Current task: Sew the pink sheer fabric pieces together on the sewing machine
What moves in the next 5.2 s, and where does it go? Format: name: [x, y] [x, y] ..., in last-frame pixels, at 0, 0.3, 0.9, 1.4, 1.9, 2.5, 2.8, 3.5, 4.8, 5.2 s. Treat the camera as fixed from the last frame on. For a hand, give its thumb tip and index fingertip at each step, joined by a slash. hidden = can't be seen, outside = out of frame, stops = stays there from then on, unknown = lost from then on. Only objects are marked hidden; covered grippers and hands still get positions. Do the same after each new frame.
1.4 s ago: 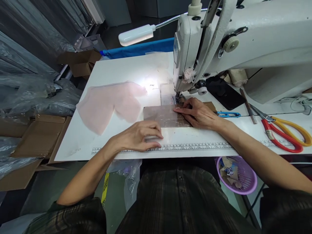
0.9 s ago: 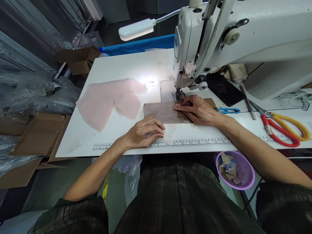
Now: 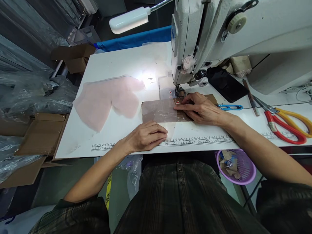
pink sheer fabric piece: [163, 116] [163, 114] [163, 115] [165, 115] [165, 114] [166, 111] [166, 107] [164, 91] [165, 92] [166, 92]
left hand: [164, 139]/[166, 141] [167, 138]/[167, 132] [172, 103]/[174, 98] [173, 104]/[177, 94] [174, 105]/[176, 94] [175, 107]/[175, 107] [174, 113]/[174, 108] [174, 105]/[173, 99] [172, 113]/[175, 110] [172, 113]/[176, 112]
right hand: [184, 112]/[173, 111] [184, 117]/[174, 114] [185, 111]/[175, 109] [185, 111]/[175, 107] [185, 110]/[175, 108] [186, 110]/[176, 107] [186, 110]/[175, 105] [186, 110]/[175, 106] [189, 102]/[183, 103] [187, 106]/[176, 104]

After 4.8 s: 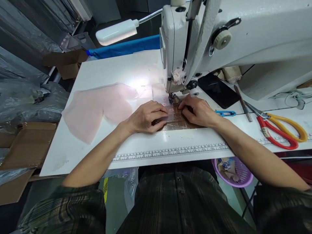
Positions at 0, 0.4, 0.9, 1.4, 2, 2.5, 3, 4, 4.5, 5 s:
pink sheer fabric piece: [159, 101] [160, 100] [156, 95] [153, 93] [152, 88] [152, 86] [151, 83] [150, 73] [148, 73] [146, 73]
left hand: [166, 122]/[169, 119] [167, 122]/[170, 121] [167, 126]/[168, 123] [167, 124]/[169, 119] [166, 119]/[170, 111] [165, 118]/[170, 107] [166, 116]/[169, 104] [155, 74]/[153, 69] [147, 80]/[149, 78] [136, 75]/[136, 78]
right hand: [183, 110]/[178, 110] [181, 114]/[171, 112] [179, 115]/[170, 115] [178, 115]/[169, 110] [177, 115]/[170, 109] [182, 110]/[173, 104] [185, 98]/[186, 106] [184, 106]/[181, 104] stops

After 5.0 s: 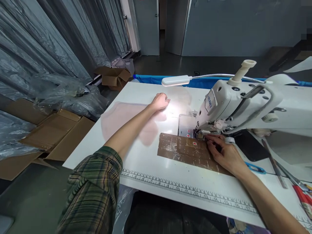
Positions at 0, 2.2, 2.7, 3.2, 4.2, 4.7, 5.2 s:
pink sheer fabric piece: [177, 103] [181, 109] [175, 103] [178, 102] stops
pink sheer fabric piece: hidden hidden hidden [136, 120] [136, 143] [188, 188] [191, 164]
left hand: [169, 103]/[167, 104] [182, 103]/[189, 97] [165, 104]/[165, 106] [144, 102]/[142, 97] [153, 138]/[154, 141] [181, 157]/[181, 145] [179, 140]/[177, 133]

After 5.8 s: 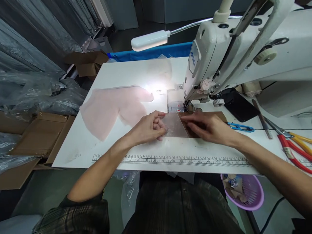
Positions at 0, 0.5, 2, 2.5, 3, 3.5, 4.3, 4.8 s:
pink sheer fabric piece: [159, 73] [159, 73] hidden [176, 68] stops
pink sheer fabric piece: [175, 136] [170, 132] [173, 127] [173, 129] [173, 128] [173, 127] [176, 127] [174, 129]
left hand: [171, 130]/[168, 116] [165, 119]/[160, 106] unknown
right hand: [188, 126]/[179, 122] [193, 120]/[183, 114] [193, 123]/[183, 121] [193, 123]/[183, 121] [193, 124]/[183, 122] [195, 123]/[184, 121] [196, 130]/[185, 129] [195, 125]/[184, 123]

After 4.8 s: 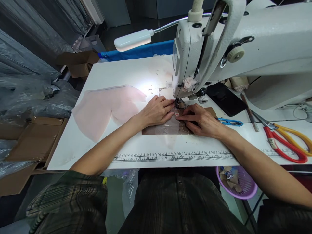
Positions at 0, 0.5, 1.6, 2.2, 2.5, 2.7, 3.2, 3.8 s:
pink sheer fabric piece: [166, 127] [167, 127] [166, 124] [168, 117] [167, 114] [166, 112] [166, 109] [165, 105]
left hand: [173, 115]/[174, 109] [173, 115]/[175, 107] [172, 117]/[176, 108] [174, 126]/[175, 124] [174, 127]/[172, 125] [175, 127]/[171, 129] [176, 126]/[173, 126] [175, 127]/[174, 123]
right hand: [185, 122]/[175, 121] [184, 122]/[175, 119] [185, 122]/[175, 119] [184, 121]/[175, 114] stops

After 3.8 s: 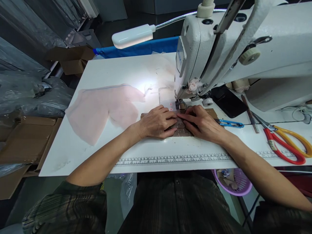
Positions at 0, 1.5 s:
pink sheer fabric piece: [166, 106] [161, 90]
left hand: [177, 129]/[175, 124] [175, 123]/[176, 110]
right hand: [185, 123]/[176, 116] [190, 106]/[185, 112]

